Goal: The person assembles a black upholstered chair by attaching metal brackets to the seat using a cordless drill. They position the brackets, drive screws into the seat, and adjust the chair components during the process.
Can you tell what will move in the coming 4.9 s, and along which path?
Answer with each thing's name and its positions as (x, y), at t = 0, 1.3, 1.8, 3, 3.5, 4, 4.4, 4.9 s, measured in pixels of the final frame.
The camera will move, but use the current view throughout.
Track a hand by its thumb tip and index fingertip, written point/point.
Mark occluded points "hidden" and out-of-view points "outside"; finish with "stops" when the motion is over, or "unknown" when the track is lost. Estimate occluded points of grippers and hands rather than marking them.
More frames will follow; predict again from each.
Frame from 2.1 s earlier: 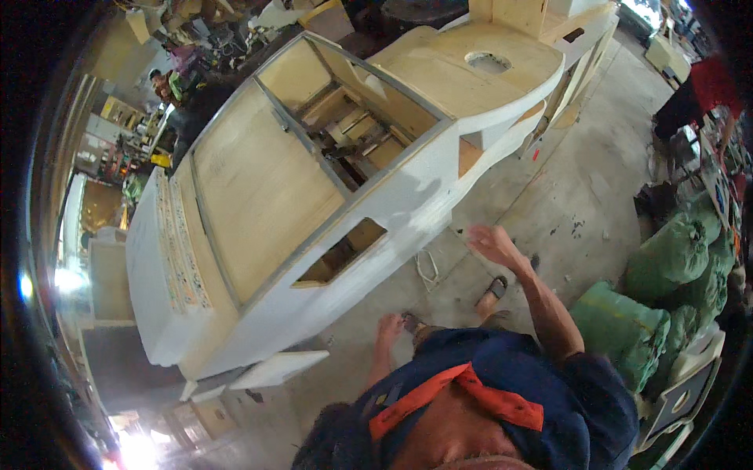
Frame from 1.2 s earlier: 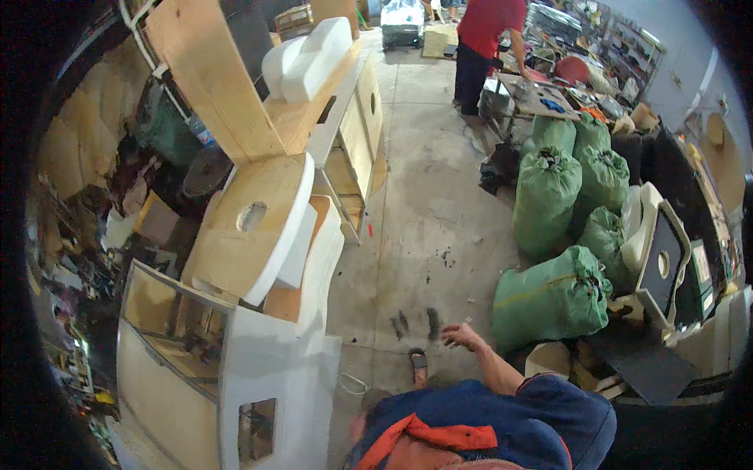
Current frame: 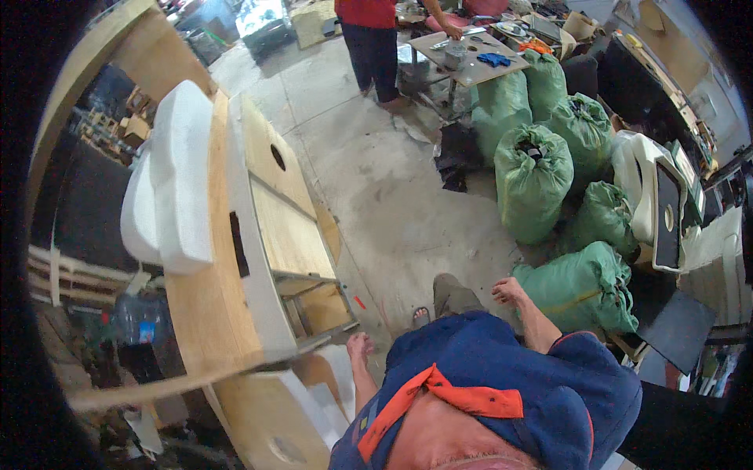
left hand: (365, 332)/(366, 334) (279, 118)/(280, 121) (272, 97)/(275, 100) (260, 43)/(260, 45) (273, 27)/(274, 29) (274, 7)/(275, 9) outside outside
right hand: (494, 290)/(492, 288) (339, 67)/(342, 69) (297, 29)/(300, 29) outside outside outside outside outside

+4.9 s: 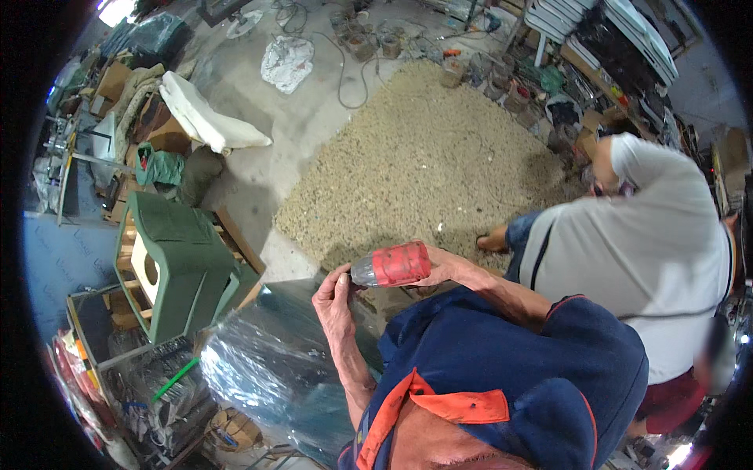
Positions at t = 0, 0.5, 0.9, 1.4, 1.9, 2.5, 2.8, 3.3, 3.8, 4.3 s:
red cordless drill: (393, 267) (280, 118) (236, 68) (204, 35) (175, 32) (163, 24) (164, 19) (169, 6) outside outside
dark socket bit: (347, 274) (245, 123) (210, 78) (186, 44) (161, 39) (153, 28) (154, 23) (162, 8) outside outside
left hand: (342, 274)/(347, 264) (247, 122)/(251, 117) (209, 74)/(212, 72) (187, 44)/(188, 42) (161, 38)/(162, 36) (153, 29)/(154, 29) (154, 23)/(155, 23) (161, 7)/(162, 6) outside outside
right hand: (407, 287)/(389, 268) (275, 123)/(271, 113) (234, 68)/(234, 67) (200, 31)/(198, 32) (174, 30)/(175, 30) (162, 20)/(163, 19) (162, 17)/(162, 17) (169, 5)/(169, 5) outside outside

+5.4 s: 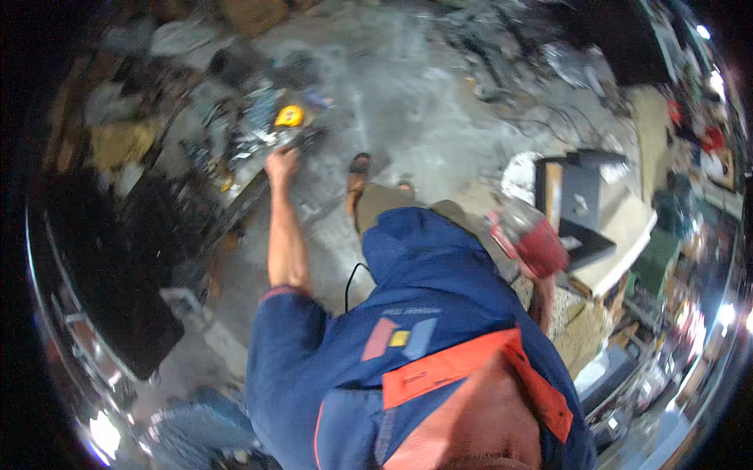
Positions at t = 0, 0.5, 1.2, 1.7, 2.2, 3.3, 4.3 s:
red cordless drill: (529, 239) (513, 224) (469, 202) (454, 184) (509, 252) (581, 343) (628, 309)
silver drill bit: hidden hidden hidden hidden (523, 212) (606, 331) (639, 296)
left hand: (295, 150)/(291, 149) (282, 137)/(281, 132) (275, 132)/(264, 134) (313, 134)/(315, 110) (528, 204)/(534, 183) (611, 325)/(606, 333) (643, 290)/(640, 296)
right hand: (502, 240)/(501, 218) (492, 228)/(509, 202) (456, 221)/(473, 193) (444, 204)/(454, 195) (494, 263)/(507, 253) (580, 336)/(580, 336) (626, 308)/(629, 303)

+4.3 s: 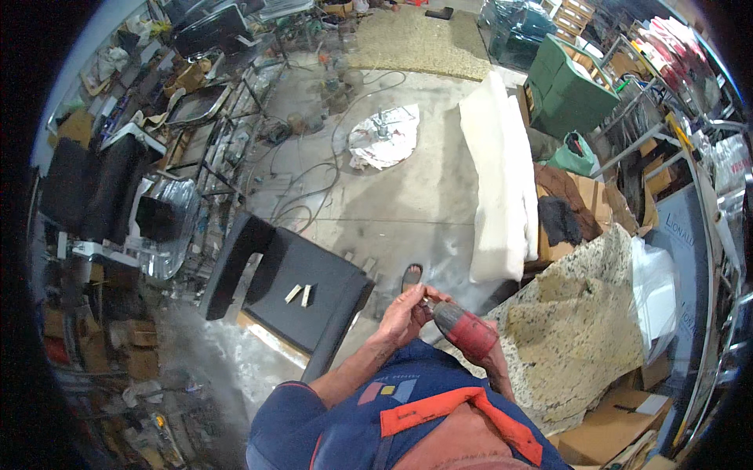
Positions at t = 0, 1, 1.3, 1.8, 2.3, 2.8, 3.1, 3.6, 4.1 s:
red cordless drill: (465, 330) (503, 84) (496, 54) (458, 13) outside outside (418, 1) (436, 11) (411, 8)
silver drill bit: (426, 304) (478, 60) (474, 37) (441, 13) outside outside hidden hidden hidden
left hand: (418, 285)/(437, 294) (470, 56)/(483, 61) (468, 32)/(478, 36) (437, 3)/(447, 5) outside outside (387, 8)/(387, 12) (345, 35)/(344, 39) (352, 22)/(351, 25)
right hand: (450, 339)/(455, 319) (498, 88)/(494, 82) (492, 55)/(490, 53) (457, 18)/(456, 17) (432, 3)/outside outside outside (431, 11)/(439, 12) (408, 6)/(419, 6)

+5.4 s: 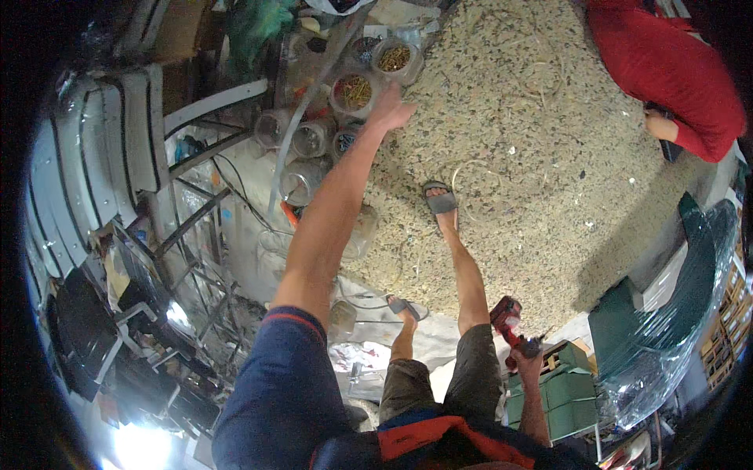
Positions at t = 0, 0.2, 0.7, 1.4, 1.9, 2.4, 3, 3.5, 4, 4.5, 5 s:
red cordless drill: (513, 329) (512, 347) (522, 342) (554, 316) (462, 369) (386, 395) (358, 400) (356, 422) (336, 423) (326, 449) (311, 450)
clear plastic jar of brass screws: (395, 59) (401, 58) (430, 138) (371, 439) (501, 429) hidden hidden hidden hidden hidden hidden
silver drill bit: hidden hidden hidden hidden hidden hidden hidden hidden hidden (320, 448) (301, 449)
left hand: (418, 105)/(392, 78) (426, 86)/(399, 62) (452, 156)/(424, 147) (409, 388)/(405, 388) (513, 391)/(516, 386) (532, 404)/(533, 399) (439, 431)/(440, 427) (419, 439)/(420, 437) (402, 444)/(404, 443) (382, 443)/(384, 442) (353, 441)/(355, 441)
right hand: (513, 352)/(527, 343) (513, 366)/(527, 359) (523, 361)/(532, 354) (559, 316)/(564, 312) (466, 377)/(474, 372) (389, 403)/(386, 400) (361, 410)/(345, 400) (355, 427)/(352, 424) (340, 428)/(333, 424) (327, 454)/(324, 450) (310, 455)/(308, 450)

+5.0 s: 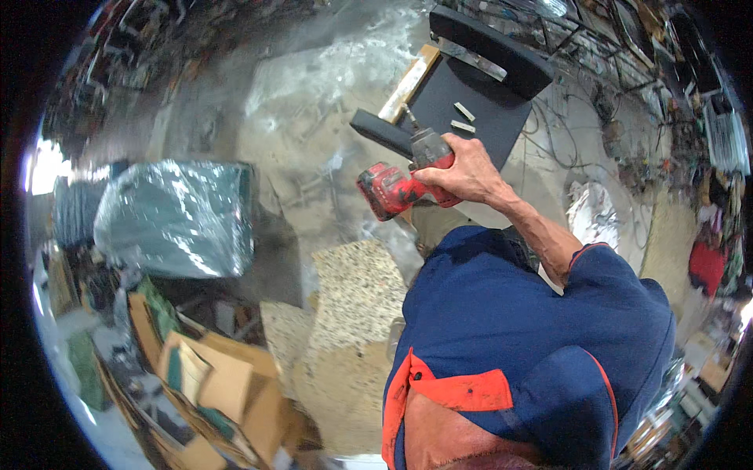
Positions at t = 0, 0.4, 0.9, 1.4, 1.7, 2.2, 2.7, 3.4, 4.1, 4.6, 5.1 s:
red cordless drill: (412, 174) (419, 68) (449, 66) stops
clear plastic jar of brass screws: hidden hidden (266, 119) (337, 51) (375, 56) (380, 74) stops
metal angle bracket: (462, 127) (462, 127) (462, 127) (462, 127) (462, 127) (462, 127) (465, 125) (384, 23) (429, 31) (440, 24) (444, 24)
silver drill bit: (411, 116) (440, 43) (469, 50) (467, 53) (462, 47) stops
left hand: (360, 320)/(361, 323) (298, 259)/(298, 264) (270, 141)/(268, 145) (327, 71)/(325, 69) (366, 69)/(364, 67) (362, 88)/(363, 82) (333, 78)/(333, 80) (387, 19)/(389, 21) (447, 22)/(470, 22) stops
right hand: (421, 176)/(440, 158) (413, 72)/(438, 75) (446, 63)/(466, 73) (442, 66)/(469, 72) (451, 68)/(478, 70) (471, 144)/(474, 149) (457, 124)/(452, 125) (377, 34)/(384, 37) (419, 34)/(423, 36) (432, 27)/(436, 28) (435, 31)/(439, 32)

